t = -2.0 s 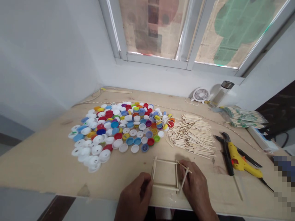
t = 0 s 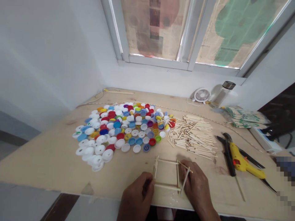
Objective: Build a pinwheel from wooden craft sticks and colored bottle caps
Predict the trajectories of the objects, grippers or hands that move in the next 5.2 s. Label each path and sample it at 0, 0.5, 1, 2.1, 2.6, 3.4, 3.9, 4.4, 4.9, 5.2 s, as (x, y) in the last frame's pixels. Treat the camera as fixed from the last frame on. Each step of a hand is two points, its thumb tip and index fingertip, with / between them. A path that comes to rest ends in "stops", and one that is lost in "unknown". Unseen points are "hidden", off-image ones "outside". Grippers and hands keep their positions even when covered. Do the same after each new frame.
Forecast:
wooden stick frame: (168, 174) (168, 174) (168, 174) (168, 174) (180, 176) (194, 177) stops
yellow hot glue gun: (241, 161) (241, 161) (241, 161) (241, 161) (241, 161) (241, 161) (241, 161) (237, 157) (267, 184) outside
left hand: (153, 181)/(153, 187) (153, 180)/(153, 186) (152, 181)/(152, 186) (153, 181)/(153, 187) (165, 183)/(165, 189) (179, 181)/(178, 188) (179, 180)/(177, 184) (180, 180)/(177, 184) (179, 178)/(176, 183) (178, 178)/(176, 183)
right hand: (184, 168)/(180, 164) (184, 169)/(180, 164) (184, 168)/(180, 164) (184, 169)/(180, 162) (197, 173)/(192, 167) (211, 174)/(206, 167) (250, 180)/(244, 170) (244, 167)/(238, 155) (254, 186)/(247, 177) outside/(214, 219)

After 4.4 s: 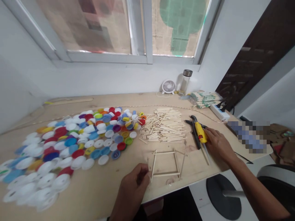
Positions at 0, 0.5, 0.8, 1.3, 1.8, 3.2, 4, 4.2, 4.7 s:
yellow hot glue gun: (201, 133) (217, 147) (188, 192) (174, 194) (172, 193) (172, 195) (208, 143) (214, 134) (203, 131)
right hand: (207, 139)/(202, 131) (210, 152)/(206, 147) (186, 201)/(183, 194) (170, 202)/(174, 201) (170, 199)/(171, 197) (168, 202)/(173, 201) unknown

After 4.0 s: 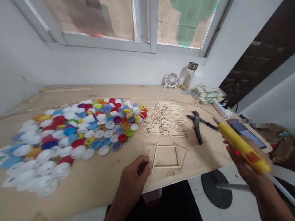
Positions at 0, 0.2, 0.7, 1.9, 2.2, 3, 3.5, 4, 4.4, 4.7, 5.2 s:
yellow hot glue gun: (211, 139) (218, 131) (206, 126) (207, 129) stops

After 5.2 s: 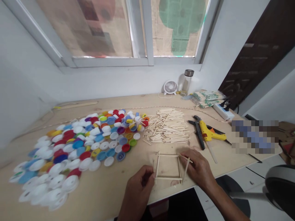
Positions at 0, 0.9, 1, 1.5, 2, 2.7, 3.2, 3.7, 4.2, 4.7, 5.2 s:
left hand: (156, 174)/(154, 180) (153, 179)/(152, 185) (153, 178)/(152, 185) (153, 179)/(152, 184) (153, 178)/(152, 185) stops
right hand: (183, 159)/(180, 156) (180, 157)/(175, 155) (179, 157)/(175, 155) (179, 157)/(175, 154) (179, 156)/(175, 156) (178, 157)/(177, 160) (178, 157)/(176, 161) (178, 158)/(176, 161) (178, 158)/(175, 161) (178, 158)/(175, 159) (178, 158)/(174, 159)

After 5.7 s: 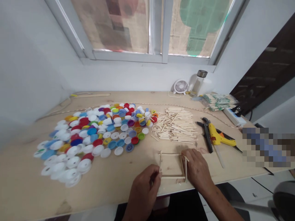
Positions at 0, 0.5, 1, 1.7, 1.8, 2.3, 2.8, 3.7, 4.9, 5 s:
wooden stick frame: (173, 165) (173, 166) (173, 167) (173, 166) (173, 167) (173, 166) (173, 167) (167, 168) (137, 174) (137, 174)
left hand: (160, 174)/(159, 181) (159, 174)/(160, 182) (158, 176)/(160, 181) (157, 178)/(160, 181) (158, 179)/(160, 182) (157, 180)/(159, 182) (158, 179)/(159, 182) (151, 180)/(152, 186) (118, 185)/(121, 183) (118, 186)/(121, 181)
right hand: (185, 158)/(181, 158) (185, 158)/(181, 157) (184, 159)/(181, 157) (184, 162)/(182, 157) (184, 163)/(182, 157) (184, 162)/(183, 157) (184, 162)/(183, 156) (178, 161)/(176, 157) (157, 165)/(150, 157) (158, 166)/(151, 157)

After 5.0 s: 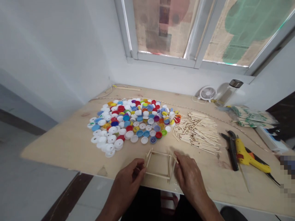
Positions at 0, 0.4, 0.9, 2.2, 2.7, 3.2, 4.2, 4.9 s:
wooden stick frame: (160, 165) (160, 165) (155, 164) (63, 149) (71, 146) (70, 149) (79, 144) (79, 144)
left hand: (145, 169)/(146, 166) (145, 167)/(146, 166) (141, 167)/(143, 167) (38, 146)/(40, 148) unknown
right hand: (179, 164)/(174, 154) (180, 168)/(175, 156) (172, 170)/(168, 156) (69, 156)/(63, 144) (76, 152)/(71, 140) (74, 159)/(71, 145) (112, 169)/(108, 149) (149, 182)/(144, 167)

